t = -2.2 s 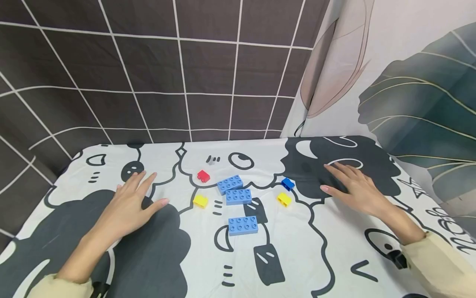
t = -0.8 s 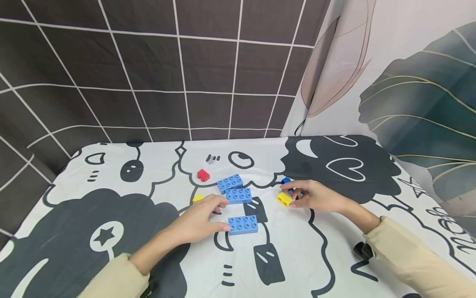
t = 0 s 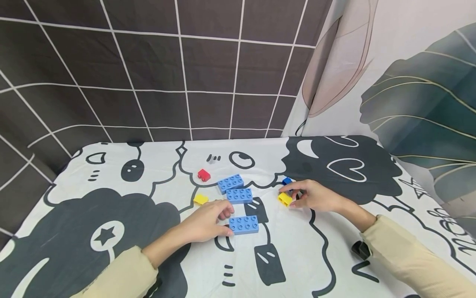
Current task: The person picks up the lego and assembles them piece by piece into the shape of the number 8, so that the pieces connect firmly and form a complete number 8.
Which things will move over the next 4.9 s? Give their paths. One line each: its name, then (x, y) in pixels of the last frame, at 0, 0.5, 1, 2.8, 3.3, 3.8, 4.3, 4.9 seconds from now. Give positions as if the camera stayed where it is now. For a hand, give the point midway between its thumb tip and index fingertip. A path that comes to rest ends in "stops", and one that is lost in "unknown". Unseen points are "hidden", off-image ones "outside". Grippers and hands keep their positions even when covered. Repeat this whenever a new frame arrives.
small yellow brick: (285, 199) (286, 201) (287, 202) (255, 218) stops
right hand: (291, 201) (291, 202) (291, 205) (253, 223) stops

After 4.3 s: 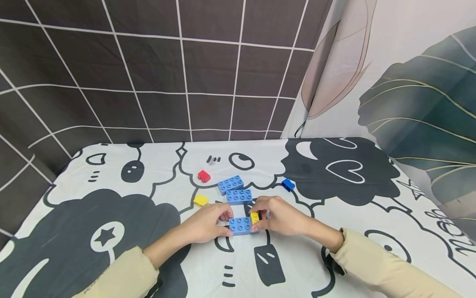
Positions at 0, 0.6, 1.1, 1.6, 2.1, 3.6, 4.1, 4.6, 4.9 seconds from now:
small yellow brick: (201, 200) (201, 200) (201, 200) (202, 200) (201, 200) (221, 210) (231, 219) stops
left hand: (235, 229) (231, 217) (214, 200) (207, 200) (207, 201) (224, 211) (235, 222) stops

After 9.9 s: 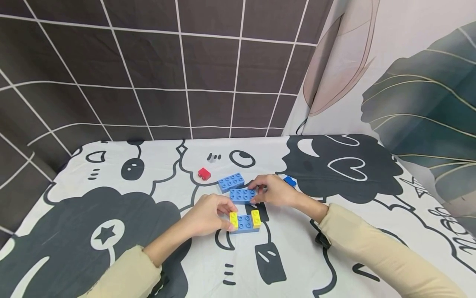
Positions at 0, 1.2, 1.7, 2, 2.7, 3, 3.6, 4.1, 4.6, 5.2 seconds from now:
light blue 2x4 brick: (242, 196) (249, 213) (247, 215) stops
right hand: (252, 197) (260, 214) stops

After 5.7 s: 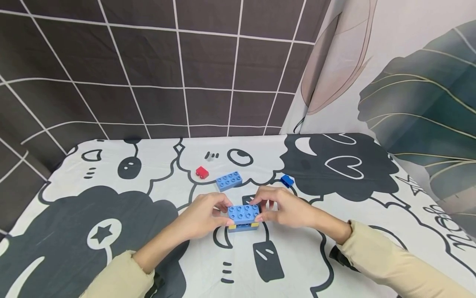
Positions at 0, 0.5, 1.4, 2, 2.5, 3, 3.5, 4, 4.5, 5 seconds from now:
small dark blue brick: (287, 180) (287, 180) (287, 181) (287, 181) (287, 181) (287, 181) (287, 182) (286, 183) (282, 187) (274, 194)
right hand: (256, 215) (255, 215) (274, 199) (292, 181) (292, 180) (291, 182) (291, 184) (290, 185) (287, 189) (277, 196)

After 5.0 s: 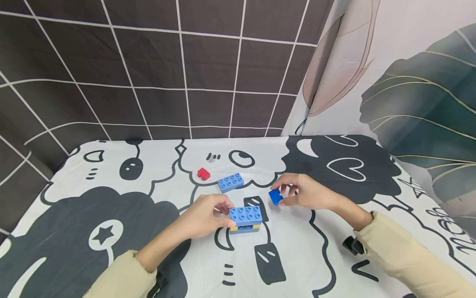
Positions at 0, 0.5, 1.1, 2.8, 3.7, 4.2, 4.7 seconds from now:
small dark blue brick: (276, 196) (266, 205) (260, 209) stops
left hand: (237, 219) (237, 220) (237, 219) (237, 219) (237, 219) (237, 219) (230, 206)
right hand: (279, 198) (267, 207) (261, 211) (257, 213) stops

